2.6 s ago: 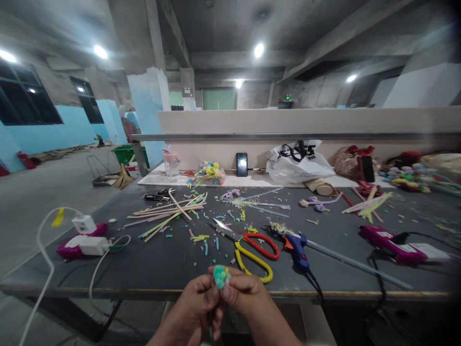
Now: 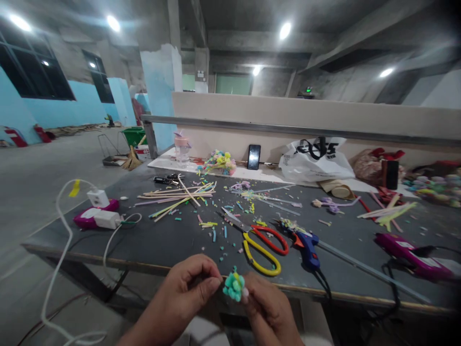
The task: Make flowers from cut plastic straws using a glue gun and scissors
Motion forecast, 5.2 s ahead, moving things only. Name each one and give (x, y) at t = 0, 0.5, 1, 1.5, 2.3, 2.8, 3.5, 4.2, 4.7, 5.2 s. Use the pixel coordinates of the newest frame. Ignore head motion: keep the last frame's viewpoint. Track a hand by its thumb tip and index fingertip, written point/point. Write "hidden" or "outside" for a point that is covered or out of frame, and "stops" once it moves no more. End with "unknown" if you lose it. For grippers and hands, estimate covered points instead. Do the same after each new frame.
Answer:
teal straw flower with green stem: (235, 286) (231, 300) (228, 305) (227, 308) (225, 312) (222, 309) (220, 325) (227, 295) (229, 279) (229, 280)
left hand: (220, 281)/(219, 290) (222, 301)/(219, 297) (217, 306)/(214, 306) (224, 304)/(219, 308) (215, 302)/(217, 307) (216, 295)/(222, 303) (218, 301)/(222, 313) (216, 287)/(219, 303) (221, 283)/(221, 286) (224, 284)/(221, 291)
right hand: (241, 295)/(235, 306) (243, 304)/(231, 315) (240, 309)/(229, 320) (239, 309)/(232, 326) (233, 312)/(234, 333) (226, 314)/(230, 336) (225, 323)/outside (231, 300)/(229, 321) (230, 287)/(229, 306) (232, 286)/(235, 312)

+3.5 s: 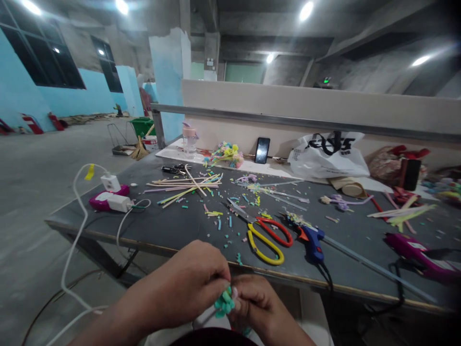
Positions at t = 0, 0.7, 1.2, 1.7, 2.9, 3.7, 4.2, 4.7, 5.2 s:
teal straw flower with green stem: (225, 302) (232, 278) (234, 263) (235, 264) (244, 276) (236, 280) (228, 251) (217, 238) (235, 264)
left hand: (224, 281)/(228, 291) (222, 270)/(225, 283) (227, 266)/(227, 269) (230, 267)/(227, 273) (233, 283)/(231, 276) (224, 277)/(229, 290) (233, 263)/(240, 252) (221, 245)/(224, 252) (240, 276)/(235, 284)
right hand: (230, 301)/(231, 331) (236, 281)/(233, 300) (236, 270)/(234, 287) (238, 270)/(239, 293) (249, 279)/(240, 292) (238, 287)/(235, 304) (234, 261)/(230, 270) (237, 263)/(232, 245) (233, 273)/(227, 249)

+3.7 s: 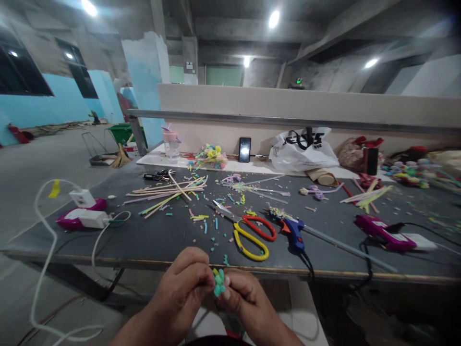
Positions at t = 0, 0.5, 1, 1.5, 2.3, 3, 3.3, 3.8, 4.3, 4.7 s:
teal straw flower with green stem: (219, 283) (212, 254) (197, 243) (218, 266) (214, 269) (212, 280) (214, 278) (209, 269) (210, 275) (198, 263)
left hand: (207, 281)/(212, 294) (216, 265)/(223, 252) (202, 249)/(206, 256) (222, 277)/(219, 286) (212, 273)/(209, 288) (210, 284)/(215, 297) (214, 281)/(213, 300) (203, 279)/(204, 295) (208, 284)/(201, 307) (196, 268)/(201, 282)
right hand: (220, 289)/(220, 307) (218, 263)/(215, 272) (220, 264)/(214, 247) (216, 276)/(209, 252) (219, 285)/(211, 256) (221, 285)/(212, 281) (227, 273)/(215, 259) (216, 281)/(218, 282) (222, 285)/(221, 291) (233, 264)/(227, 256)

